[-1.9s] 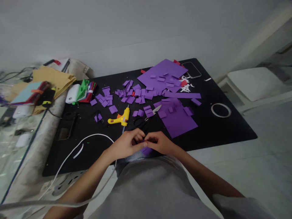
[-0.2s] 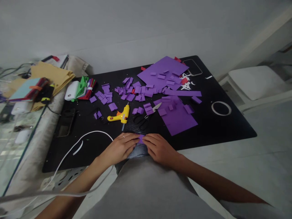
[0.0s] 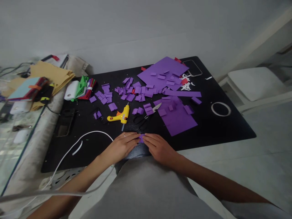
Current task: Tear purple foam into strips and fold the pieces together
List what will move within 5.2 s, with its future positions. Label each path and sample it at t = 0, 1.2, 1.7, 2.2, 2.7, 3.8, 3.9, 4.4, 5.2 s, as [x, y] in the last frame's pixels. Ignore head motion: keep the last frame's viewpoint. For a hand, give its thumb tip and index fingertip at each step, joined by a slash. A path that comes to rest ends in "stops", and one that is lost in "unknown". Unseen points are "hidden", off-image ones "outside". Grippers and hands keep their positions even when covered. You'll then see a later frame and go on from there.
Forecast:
left hand: [136, 144]/[142, 141] [129, 148]/[142, 142] [130, 147]/[142, 142] [131, 146]/[142, 141] [132, 145]/[143, 142] [134, 145]/[143, 141] [133, 146]/[143, 141] [134, 145]/[142, 142] [126, 140]/[128, 146]
right hand: [149, 145]/[140, 140] [149, 147]/[141, 141] [147, 147]/[140, 141] [143, 151]/[140, 140] [145, 146]/[140, 139] [146, 151]/[143, 140] [146, 148]/[143, 141] [147, 146]/[144, 144] [148, 142]/[144, 140]

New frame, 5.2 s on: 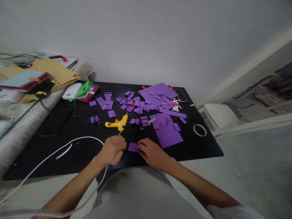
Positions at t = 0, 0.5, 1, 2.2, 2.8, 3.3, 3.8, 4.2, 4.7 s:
purple foam panel of joined strips: [134, 147] [136, 147] [137, 147] [136, 142] [128, 126] [137, 92] [134, 90] [139, 93] [140, 94]
left hand: [122, 147]/[123, 153] [108, 139]/[104, 145] [102, 128]/[95, 127] [120, 135]/[118, 134] [127, 124]/[123, 129] [133, 88]/[131, 92] [131, 85]/[128, 92] [137, 91]/[134, 96] [140, 96]/[140, 92]
right hand: [140, 153]/[137, 150] [141, 152]/[135, 144] [141, 153]/[134, 143] [133, 150]/[133, 142] [145, 121]/[147, 116] [143, 121]/[139, 114] [142, 94]/[143, 86] [145, 93]/[144, 87] [142, 96]/[140, 92]

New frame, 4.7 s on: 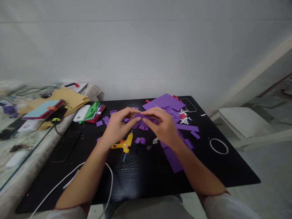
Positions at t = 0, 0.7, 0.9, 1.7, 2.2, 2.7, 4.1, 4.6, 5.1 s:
purple foam panel of joined strips: [141, 116] [141, 118] [141, 118] [142, 118] [142, 116] [119, 108] [94, 145] [91, 147] [84, 147]
left hand: [141, 118]/[140, 113] [141, 121]/[140, 116] [141, 122]/[139, 118] [142, 121]/[142, 115] [142, 120]/[141, 114] [115, 109]/[114, 105] [85, 148]/[85, 143] [94, 148]/[92, 145] [86, 146]/[82, 142]
right hand: [143, 118]/[141, 114] [143, 121]/[146, 114] [143, 122]/[145, 114] [143, 122]/[148, 116] [144, 120]/[149, 114] [164, 104]/[169, 105] [202, 149]/[204, 138] [206, 149]/[211, 139] [196, 142]/[198, 135]

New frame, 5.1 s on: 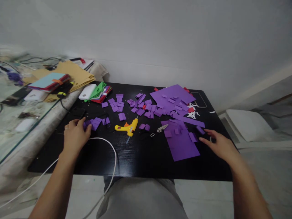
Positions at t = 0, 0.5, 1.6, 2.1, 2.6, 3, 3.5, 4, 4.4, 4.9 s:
purple foam panel of joined strips: [88, 125] [85, 131] stops
left hand: [90, 124]/[86, 120] [107, 136]/[101, 130] [125, 141]/[127, 135] [128, 142]/[129, 137] [135, 144]/[135, 142] [129, 141]/[129, 136] [134, 142]/[134, 138] [137, 140]/[145, 133] [140, 99]/[140, 95] [146, 108]/[148, 108]
right hand: [200, 137]/[203, 130] [174, 131]/[173, 125] [150, 129]/[153, 140] [136, 140]/[136, 140] [141, 138]/[142, 140] [140, 139]/[140, 140] [142, 139]/[138, 139] [151, 131]/[150, 132] [169, 125]/[171, 128] [177, 122]/[180, 121]

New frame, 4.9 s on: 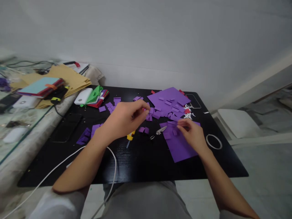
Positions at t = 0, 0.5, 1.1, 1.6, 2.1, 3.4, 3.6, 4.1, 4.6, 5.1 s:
rectangular purple foam sheet: [179, 143] [179, 139] [191, 127] [183, 104] [166, 121] [160, 125] [165, 128] [172, 129] [173, 131] [179, 139]
left hand: [147, 112]/[149, 112] [147, 119]/[146, 121] [144, 115]/[143, 116] [148, 112]/[145, 97] [140, 107]/[140, 106] [148, 108]/[139, 117] [150, 108]/[143, 115] [152, 110]/[149, 103] [154, 111]/[151, 105] [153, 114]/[151, 109]
right hand: [176, 124]/[178, 122] [176, 152]/[172, 137] [191, 124]/[192, 121] [195, 95]/[190, 94] [160, 94]/[147, 100] [149, 109]/[151, 101] [151, 108]/[153, 102] [154, 107]/[155, 103] [153, 108]/[154, 104] [154, 111]/[154, 107]

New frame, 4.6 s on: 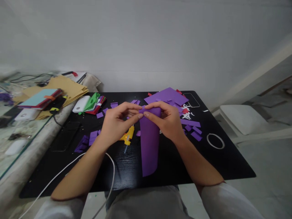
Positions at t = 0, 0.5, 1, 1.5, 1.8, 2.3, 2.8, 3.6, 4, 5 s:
rectangular purple foam sheet: [150, 139] [156, 147] [157, 146] [156, 144] [156, 144] [157, 144] [157, 143] [156, 142] [155, 140] [151, 132]
left hand: [144, 116]/[142, 109] [144, 119]/[142, 113] [143, 122]/[142, 116] [142, 123]/[142, 117] [142, 124]/[142, 117] [142, 124]/[143, 117] [142, 124]/[143, 117] [143, 123]/[142, 116] [143, 118]/[140, 120] [137, 112]/[136, 116]
right hand: [144, 113]/[144, 109] [144, 116]/[144, 111] [142, 119]/[144, 111] [142, 119]/[144, 110] [142, 120]/[144, 111] [142, 121]/[145, 111] [142, 121]/[145, 110] [142, 118]/[146, 109] [142, 117]/[147, 109] [154, 103]/[154, 109]

